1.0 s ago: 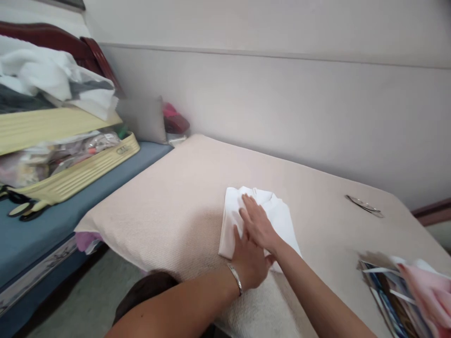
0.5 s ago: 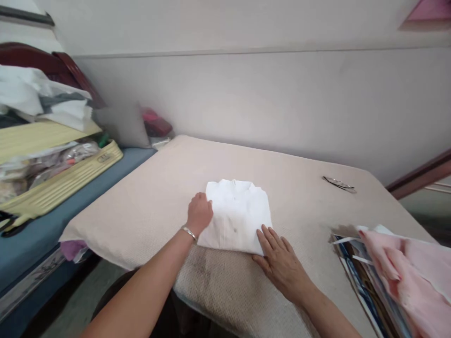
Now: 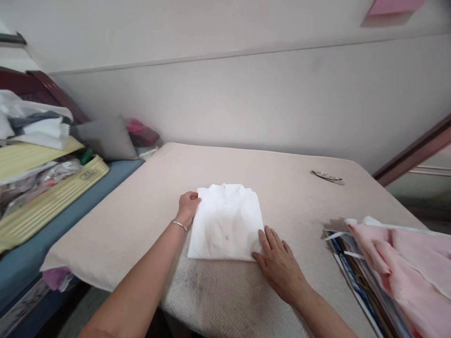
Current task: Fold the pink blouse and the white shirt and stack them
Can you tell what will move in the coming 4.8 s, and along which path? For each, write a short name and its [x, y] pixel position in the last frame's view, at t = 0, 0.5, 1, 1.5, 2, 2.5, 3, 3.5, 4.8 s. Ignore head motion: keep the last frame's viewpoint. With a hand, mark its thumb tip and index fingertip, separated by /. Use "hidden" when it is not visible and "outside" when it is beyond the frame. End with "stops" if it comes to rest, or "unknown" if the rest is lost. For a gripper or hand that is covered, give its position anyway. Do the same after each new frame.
folded white shirt: [226, 223] [227, 222] [227, 223] [226, 222] [228, 222] [229, 222] [235, 234] outside outside
left hand: [199, 199]/[199, 196] [201, 201]/[201, 197] [203, 197]/[197, 193] [203, 194]/[200, 192] [212, 204]/[208, 197] [208, 213]/[204, 214] [218, 216]/[215, 213] outside/[429, 245] outside

